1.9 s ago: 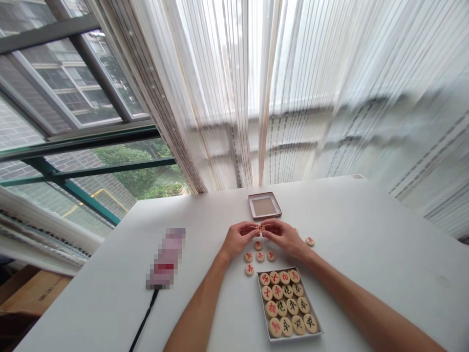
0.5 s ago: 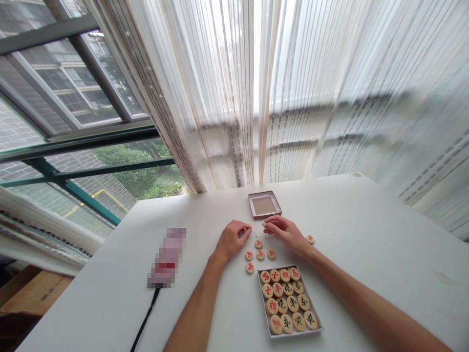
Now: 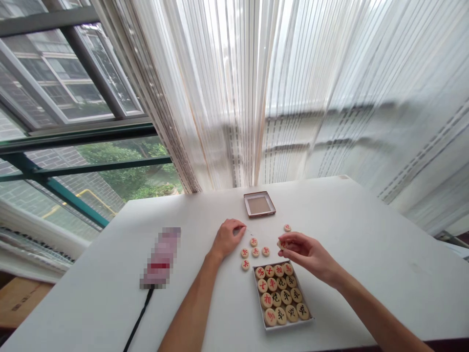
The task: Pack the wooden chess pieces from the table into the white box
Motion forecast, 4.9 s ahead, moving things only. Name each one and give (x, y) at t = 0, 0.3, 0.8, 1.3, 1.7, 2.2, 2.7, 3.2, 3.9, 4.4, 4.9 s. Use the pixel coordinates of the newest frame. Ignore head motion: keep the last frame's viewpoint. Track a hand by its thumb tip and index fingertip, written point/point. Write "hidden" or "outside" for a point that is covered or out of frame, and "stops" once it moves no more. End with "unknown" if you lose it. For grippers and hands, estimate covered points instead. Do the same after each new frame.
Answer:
round wooden chess piece with red character: (280, 243) (299, 272) (293, 278) (293, 279) (297, 277) (295, 274) (300, 270) (282, 259) (294, 275) (288, 282) (281, 281)
left hand: (246, 227)/(247, 228) (252, 229)/(255, 229) (284, 274)/(284, 265) (282, 282)/(283, 276) (276, 278)/(280, 273) (279, 274)/(285, 273) (275, 262)/(279, 259) (284, 264)/(282, 259) (274, 265)/(277, 263) (276, 268)/(275, 262) (275, 269)/(273, 262)
right hand: (285, 252)/(278, 241) (299, 279)/(295, 268) (298, 286)/(290, 275) (298, 286)/(290, 273) (300, 284)/(291, 271) (299, 282)/(291, 270) (302, 278)/(295, 263) (285, 266)/(280, 258) (297, 280)/(291, 269) (293, 282)/(285, 282) (283, 278)/(288, 288)

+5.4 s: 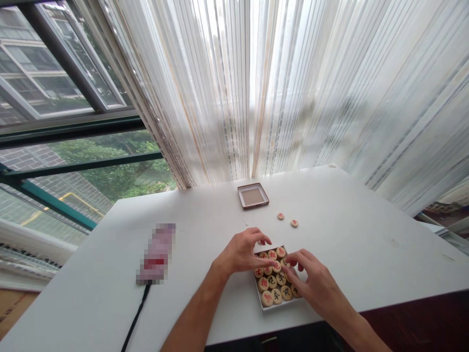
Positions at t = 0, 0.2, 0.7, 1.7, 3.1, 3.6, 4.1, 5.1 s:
round wooden chess piece with red character: (281, 216) (281, 216) (281, 216) (280, 214) (261, 224) stops
left hand: (277, 266)/(271, 248) (279, 268)/(273, 247) (248, 226)/(251, 227) (247, 226)/(250, 227) (260, 227)/(259, 224) (261, 229)/(259, 221) stops
right hand: (287, 266)/(287, 269) (290, 258)/(289, 261) (283, 212)/(284, 213) (279, 217)/(277, 217) (266, 232)/(262, 225) (267, 229)/(261, 220) (267, 227)/(261, 221) (266, 227)/(264, 224)

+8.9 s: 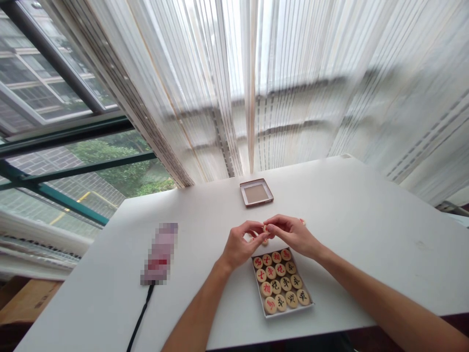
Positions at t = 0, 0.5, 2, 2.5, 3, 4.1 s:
round wooden chess piece with red character: (265, 228) (262, 228) (256, 223) (259, 276) (265, 288) (274, 288)
left hand: (268, 235)/(266, 227) (265, 232)/(261, 226) (257, 228)/(258, 222) (269, 283)/(266, 271) (264, 291)/(269, 291) (262, 290)/(265, 290)
right hand: (269, 228)/(265, 227) (268, 236)/(259, 226) (273, 223)/(267, 222) (286, 280)/(279, 277) (279, 281)/(282, 289) (280, 291)/(278, 292)

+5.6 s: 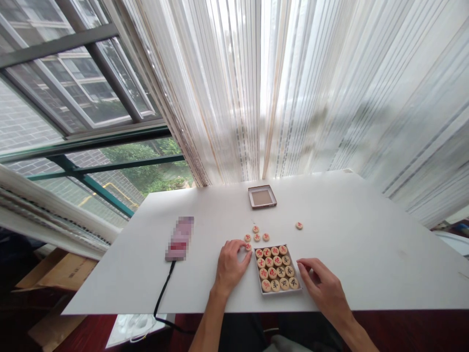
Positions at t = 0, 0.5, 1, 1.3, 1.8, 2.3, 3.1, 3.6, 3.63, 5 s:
round wooden chess piece with red character: (247, 238) (247, 238) (247, 238) (247, 236) (246, 234) (257, 235) (283, 268) (292, 261) (292, 261) (281, 271)
left hand: (248, 252)/(249, 247) (248, 251)/(248, 249) (247, 237)/(247, 234) (248, 236)/(248, 232) (247, 235)/(247, 231) (259, 240)/(258, 231) (280, 276)/(280, 266) (261, 272)/(262, 272) (261, 272)/(262, 272) (282, 275)/(281, 265)
right hand: (302, 267)/(298, 267) (301, 266)/(297, 266) (301, 266)/(297, 266) (301, 266)/(298, 266) (301, 266)/(298, 266) (303, 265)/(299, 264) (288, 269)/(284, 261) (292, 265)/(287, 253) (292, 266)/(286, 253) (287, 277)/(279, 261)

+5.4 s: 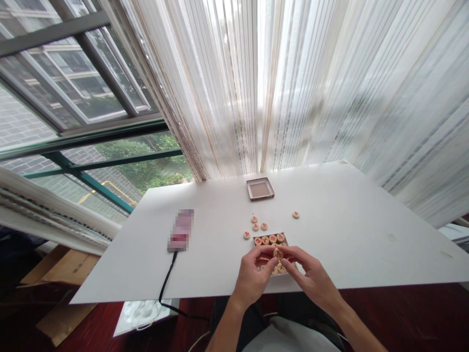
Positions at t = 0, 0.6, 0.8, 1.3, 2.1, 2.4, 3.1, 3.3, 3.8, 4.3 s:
round wooden chess piece with red character: (278, 253) (293, 245) (290, 247) (290, 248) (293, 254) (290, 265) (283, 254) (284, 251) (284, 247) (284, 246)
left hand: (280, 258)/(280, 250) (255, 253)/(257, 250) (256, 253)/(259, 251) (255, 253)/(259, 249) (256, 254)/(259, 249) (262, 270)/(264, 266) (270, 260)/(275, 254) (274, 258)/(282, 250) (279, 264)/(282, 249) (283, 267)/(283, 248)
right hand: (282, 260)/(277, 248) (293, 251)/(292, 241) (290, 251)/(288, 242) (295, 249)/(288, 244) (292, 250)/(290, 252) (294, 271)/(287, 263) (285, 258)/(281, 255) (288, 253)/(281, 251) (288, 250)/(284, 249) (287, 250)/(283, 248)

